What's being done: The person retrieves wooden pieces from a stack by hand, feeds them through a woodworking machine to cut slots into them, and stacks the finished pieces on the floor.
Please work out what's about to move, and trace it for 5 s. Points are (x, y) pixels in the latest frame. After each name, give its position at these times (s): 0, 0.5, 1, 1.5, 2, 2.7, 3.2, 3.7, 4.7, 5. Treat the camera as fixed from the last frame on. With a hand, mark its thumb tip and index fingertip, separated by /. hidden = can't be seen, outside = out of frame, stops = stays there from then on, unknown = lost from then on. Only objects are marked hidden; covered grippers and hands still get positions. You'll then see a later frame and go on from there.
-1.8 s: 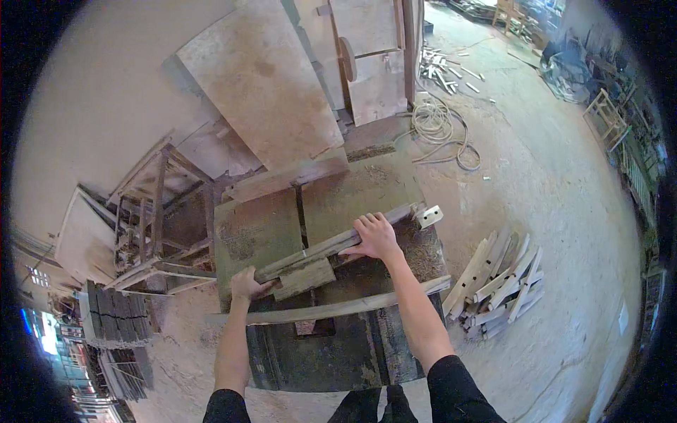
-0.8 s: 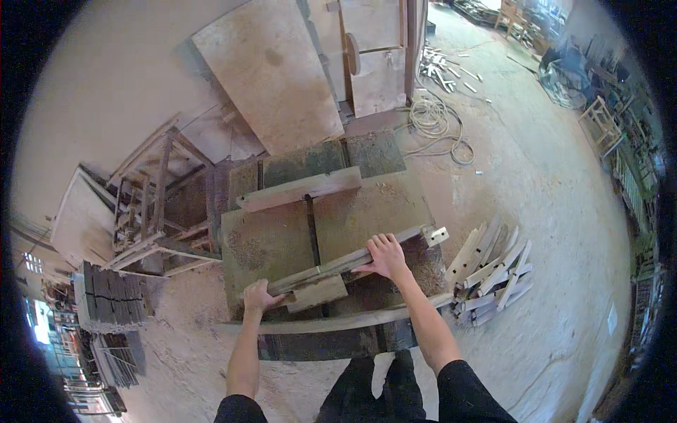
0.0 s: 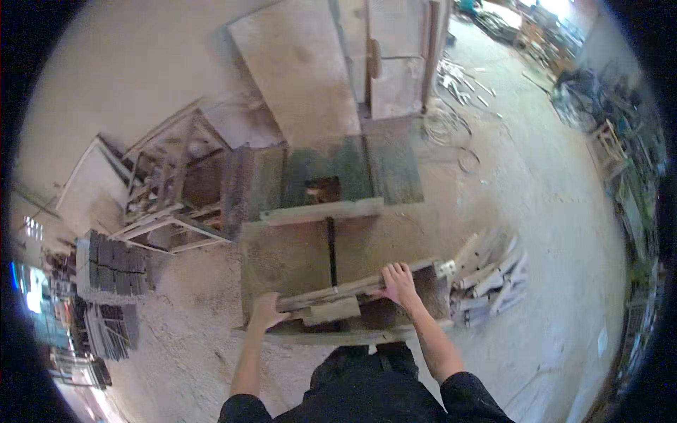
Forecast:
curved notched wooden plank: (343, 289) (335, 286) (335, 288) (331, 291) (395, 289) (506, 307) (505, 314) (501, 303) (454, 296) (454, 296)
left hand: (289, 313)/(278, 296) (246, 309)/(246, 303) (254, 296)/(257, 305) (245, 327)/(246, 324) (287, 345)/(287, 344) (483, 342)/(474, 350) (472, 357)/(463, 357) (430, 349)/(419, 347) (389, 413)/(385, 412) outside
right hand: (370, 290)/(386, 271) (365, 289)/(381, 271) (369, 285)/(379, 266) (365, 285)/(353, 294) (408, 297)/(409, 290) (498, 314)/(496, 309) (493, 334)/(492, 326) (492, 325)/(492, 318) (428, 343)/(424, 342) (378, 371)/(377, 369)

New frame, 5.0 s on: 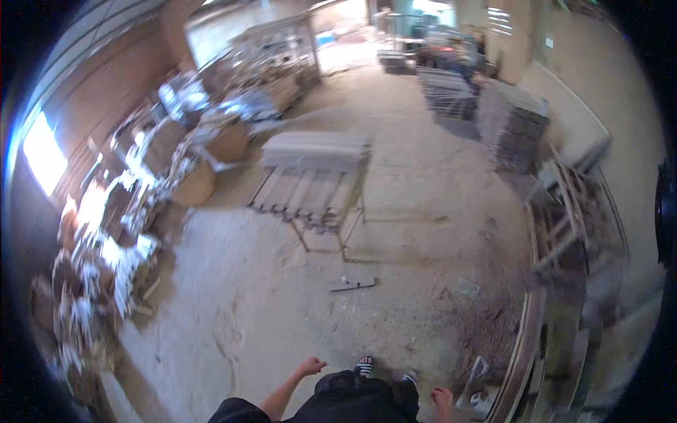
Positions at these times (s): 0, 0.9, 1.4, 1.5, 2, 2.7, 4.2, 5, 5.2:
curved notched wooden plank: hidden (306, 168) (306, 189) (314, 203) (309, 207) (327, 327) (528, 379) (536, 372) (534, 374)
left hand: (329, 363)/(322, 368) (292, 339)/(292, 348) (274, 277)/(274, 286) (274, 268)/(273, 277) (273, 266)/(275, 274) (342, 249)/(351, 267) (525, 325)/(518, 330) (543, 319)/(539, 318) (533, 303)/(542, 300)
right hand: (433, 385)/(434, 384) (358, 168)/(361, 175) (355, 220)/(359, 218) (365, 233)/(369, 227) (337, 262)/(345, 259) (314, 393)/(322, 395) outside outside outside

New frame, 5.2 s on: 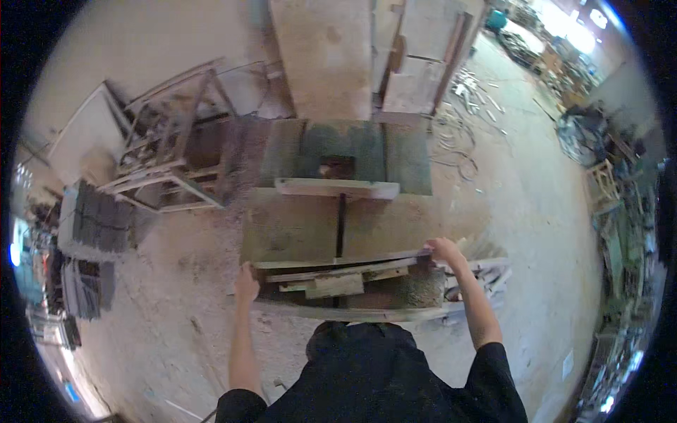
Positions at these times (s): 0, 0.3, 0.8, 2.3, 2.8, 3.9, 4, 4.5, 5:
left hand: (253, 280)/(248, 265) (248, 277)/(246, 269) (248, 284)/(247, 275) (293, 280)/(283, 265) (295, 281)/(283, 267) (293, 280)/(282, 266) (294, 280)/(283, 265) (298, 278)/(287, 263) (293, 280)/(281, 265)
right hand: (431, 252)/(426, 246) (431, 261)/(425, 247) (434, 260)/(426, 245) (381, 262)/(390, 253) (594, 360)/(528, 385) (599, 399)/outside (599, 399)/outside (579, 353)/(512, 385) (515, 291)/(463, 344)

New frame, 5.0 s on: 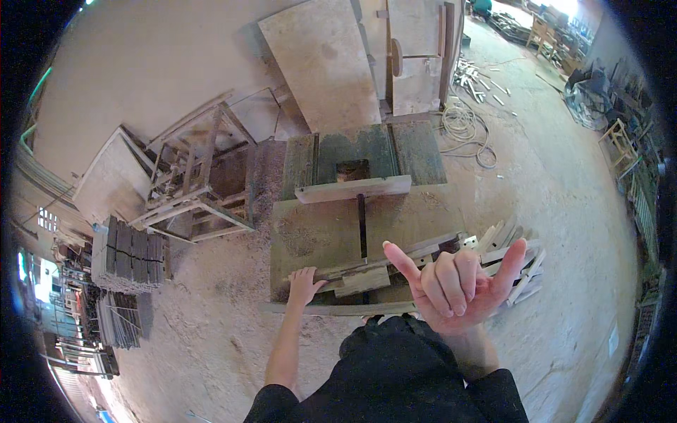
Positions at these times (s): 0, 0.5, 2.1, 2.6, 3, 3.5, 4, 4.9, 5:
left hand: (326, 281)/(314, 268) (323, 282)/(313, 269) (305, 287)/(277, 277) (309, 285)/(281, 275) (291, 289)/(266, 280) (302, 289)/(283, 280) (306, 290)/(284, 285) (312, 296)/(295, 272) (319, 288)/(304, 269)
right hand: (522, 235)/(475, 299) (388, 284)/(398, 293) (398, 266)/(408, 243) (398, 265)/(412, 246) (389, 266)/(403, 245) (395, 266)/(409, 248) (398, 267)/(410, 247) (401, 266)/(413, 245) (403, 264)/(416, 244)

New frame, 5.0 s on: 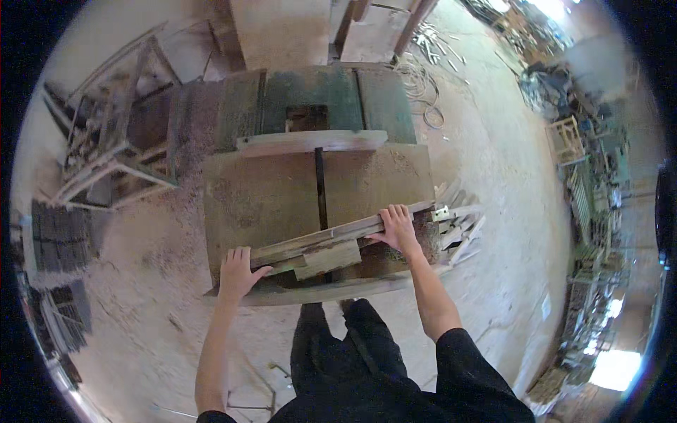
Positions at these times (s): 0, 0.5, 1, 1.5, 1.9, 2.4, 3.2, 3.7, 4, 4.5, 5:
curved notched wooden plank: (332, 234) (325, 229) (321, 229) (309, 229) (314, 231) (309, 227) (311, 227) (317, 227) (324, 231) (330, 231) (324, 228)
left hand: (269, 270)/(247, 247) (258, 261)/(240, 250) (244, 256)/(216, 246) (229, 258)/(206, 254) (232, 263)/(207, 254) (226, 259)/(205, 254) (229, 259)/(207, 254) (235, 259)/(213, 250) (237, 261)/(216, 254) (254, 260)/(225, 255) (259, 262)/(243, 237)

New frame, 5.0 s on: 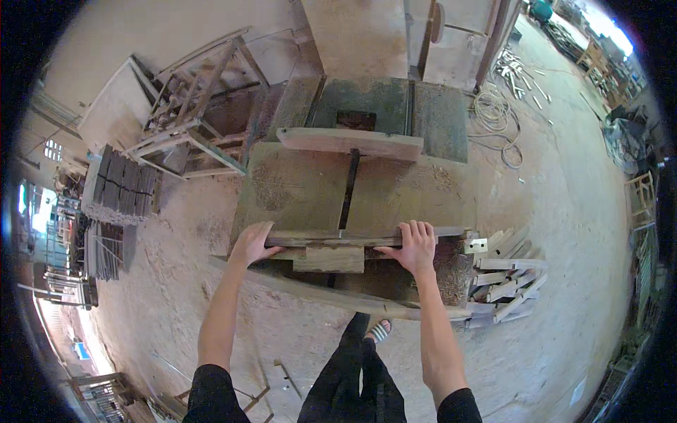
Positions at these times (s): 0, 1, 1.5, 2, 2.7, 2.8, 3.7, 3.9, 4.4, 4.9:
wooden crosscut sled: (347, 217) (347, 217) (347, 217) (347, 217) (347, 217) (347, 217) (347, 217) (351, 207) (353, 204) (354, 201)
curved notched wooden plank: (347, 235) (351, 229) (350, 229) (355, 225) (345, 222) (348, 221) (350, 223) (348, 224) (350, 220) (351, 217)
left hand: (279, 249)/(270, 222) (299, 246)/(283, 227) (298, 244)/(282, 227) (293, 241)/(281, 217) (269, 239)/(239, 219) (274, 233)/(248, 215) (292, 238)/(280, 218) (286, 240)/(273, 222) (290, 236)/(275, 217) (293, 231)/(279, 215)
right hand: (380, 247)/(404, 228) (394, 238)/(403, 216) (391, 239)/(407, 218) (391, 236)/(415, 217) (381, 231)/(404, 214) (383, 231)/(406, 214) (387, 230)/(412, 216) (385, 232)/(410, 217) (387, 228)/(410, 211) (386, 225)/(411, 212)

